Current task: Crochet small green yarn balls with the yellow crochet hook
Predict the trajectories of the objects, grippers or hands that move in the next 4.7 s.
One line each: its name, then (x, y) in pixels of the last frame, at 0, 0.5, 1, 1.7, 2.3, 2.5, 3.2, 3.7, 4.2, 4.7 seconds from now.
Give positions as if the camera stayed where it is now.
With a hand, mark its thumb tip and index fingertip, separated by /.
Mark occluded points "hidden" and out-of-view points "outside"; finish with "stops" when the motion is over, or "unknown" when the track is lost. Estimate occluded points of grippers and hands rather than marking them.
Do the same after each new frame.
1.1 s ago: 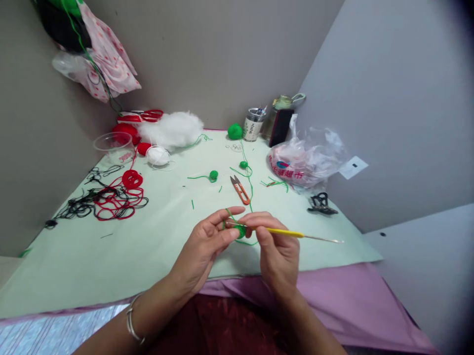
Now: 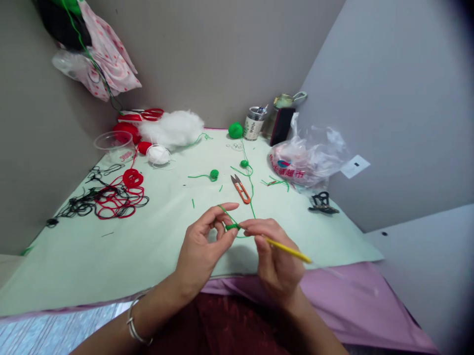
yellow crochet hook: (287, 248) (283, 233) (284, 226) (264, 267) (292, 239) (291, 238) (285, 227) (291, 255) (288, 232) (294, 238)
right hand: (255, 236)/(242, 230) (256, 223)/(245, 225) (262, 220)/(252, 222) (245, 242)/(234, 235) (266, 230)/(251, 225) (262, 229)/(248, 226) (264, 220)/(251, 222) (259, 241)/(248, 237) (263, 224)/(252, 224) (268, 230)/(257, 229)

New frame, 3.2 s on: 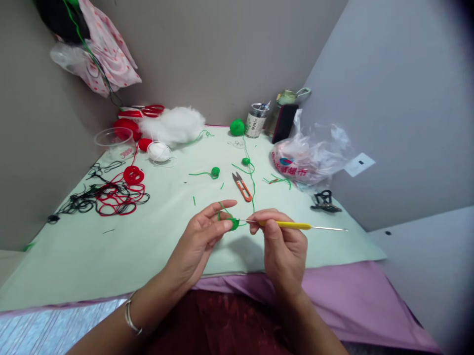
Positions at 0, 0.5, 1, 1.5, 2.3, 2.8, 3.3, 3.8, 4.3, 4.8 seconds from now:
yellow crochet hook: (287, 225) (294, 254) (291, 230) (297, 236) (290, 228) (293, 243) (281, 266) (290, 235) (293, 225) (286, 220)
left hand: (237, 219)/(236, 202) (235, 222)/(231, 207) (240, 223)/(241, 208) (236, 224)/(242, 209) (246, 225)/(239, 199) (240, 226)/(237, 202) (244, 231)/(237, 203) (244, 225)/(243, 207) (240, 222)/(243, 207) (241, 226)/(243, 211)
right hand: (266, 218)/(253, 220) (261, 239)/(249, 234) (264, 222)/(253, 222) (270, 227)/(259, 227) (267, 220)/(256, 221) (263, 235)/(249, 234) (249, 242)/(236, 236) (261, 223)/(248, 222) (273, 219)/(259, 221) (272, 216)/(258, 221)

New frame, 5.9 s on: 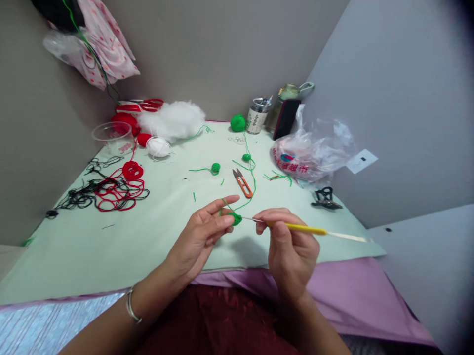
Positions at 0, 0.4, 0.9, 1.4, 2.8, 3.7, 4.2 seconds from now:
yellow crochet hook: (299, 228) (267, 257) (286, 218) (266, 263) (401, 225) (280, 223) (274, 230)
small green crochet piece: (236, 219) (238, 221) (241, 224) (234, 224) (400, 291) (251, 252) (249, 263)
orange thread snips: (243, 183) (243, 183) (243, 183) (243, 183) (243, 183) (215, 172) (272, 174)
large green yarn ball: (238, 123) (238, 123) (238, 123) (238, 123) hidden (208, 127) (208, 127)
left hand: (240, 217)/(240, 199) (246, 220)/(247, 203) (244, 221)/(245, 204) (245, 227)/(237, 201) unknown
right hand: (271, 220)/(257, 219) (248, 229)/(238, 222) (267, 214)/(254, 216) (244, 236)/(233, 227) (422, 259)/(418, 266) (263, 231)/(254, 239) (257, 239)/(248, 246)

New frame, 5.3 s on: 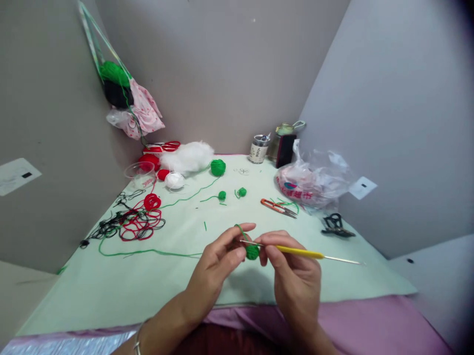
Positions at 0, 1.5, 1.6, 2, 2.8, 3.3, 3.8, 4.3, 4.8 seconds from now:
yellow crochet hook: (297, 251) (299, 281) (274, 300) (292, 252) (290, 243) (295, 266) (293, 248) (292, 245) (287, 291)
small green crochet piece: (253, 251) (245, 249) (247, 250) (252, 252) (248, 250) (241, 251) (244, 249) (246, 253) (247, 256)
left hand: (246, 245)/(255, 227) (252, 250)/(243, 222) (256, 251)/(246, 222) (257, 249)/(252, 226) (252, 247)/(251, 230) (248, 251)/(246, 233) (248, 245)/(246, 225) (250, 248)/(247, 227) (250, 249)/(248, 229)
right hand: (266, 243)/(261, 243) (264, 260)/(252, 256) (256, 262)/(244, 253) (268, 244)/(258, 247) (269, 240)/(261, 243) (262, 256)/(251, 255) (271, 245)/(259, 247) (272, 244)/(260, 247) (259, 260)/(247, 253)

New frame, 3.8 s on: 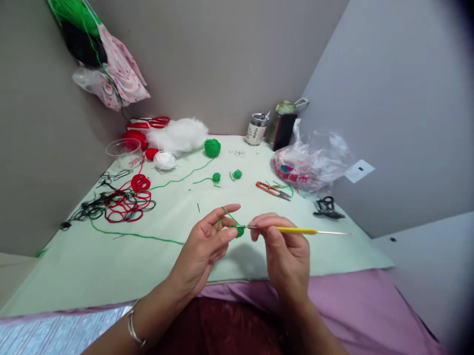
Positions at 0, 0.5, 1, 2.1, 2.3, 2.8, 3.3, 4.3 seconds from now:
yellow crochet hook: (293, 230) (291, 226) (284, 272) (290, 224) (295, 229) (303, 242) (300, 245) (280, 262)
left hand: (244, 227)/(242, 206) (246, 230)/(243, 208) (246, 231)/(244, 210) (247, 230)/(247, 216) (245, 232)/(245, 217) (246, 235)/(246, 217) (244, 235)/(245, 219) (250, 232)/(246, 211)
right hand: (269, 226)/(256, 228) (270, 225)/(257, 228) (254, 241)/(242, 235) (271, 222)/(260, 226) (271, 226)/(258, 230) (269, 235)/(258, 236) (267, 237)/(256, 238) (250, 238)/(241, 232)

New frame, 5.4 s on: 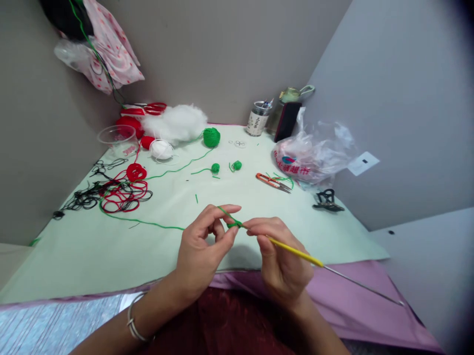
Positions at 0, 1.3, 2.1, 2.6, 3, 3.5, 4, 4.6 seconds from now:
yellow crochet hook: (294, 251) (292, 218) (300, 227) (301, 233) (295, 222) (289, 230) (297, 226) (297, 231)
small green crochet piece: (236, 225) (240, 229) (239, 228) (239, 231) (243, 235) (246, 233) (240, 227) (237, 228)
left hand: (238, 225)/(240, 210) (249, 229)/(249, 209) (250, 228)/(239, 225) (249, 231)/(240, 232) (255, 238)/(247, 215) (254, 235)/(243, 200) (247, 226)/(241, 200) (243, 227)/(238, 202)
right hand: (256, 236)/(244, 234) (275, 214)/(265, 220) (275, 222)/(264, 225) (270, 227)/(259, 230) (272, 222)/(262, 230) (263, 224)/(254, 226) (270, 222)/(259, 226) (268, 225)/(257, 226)

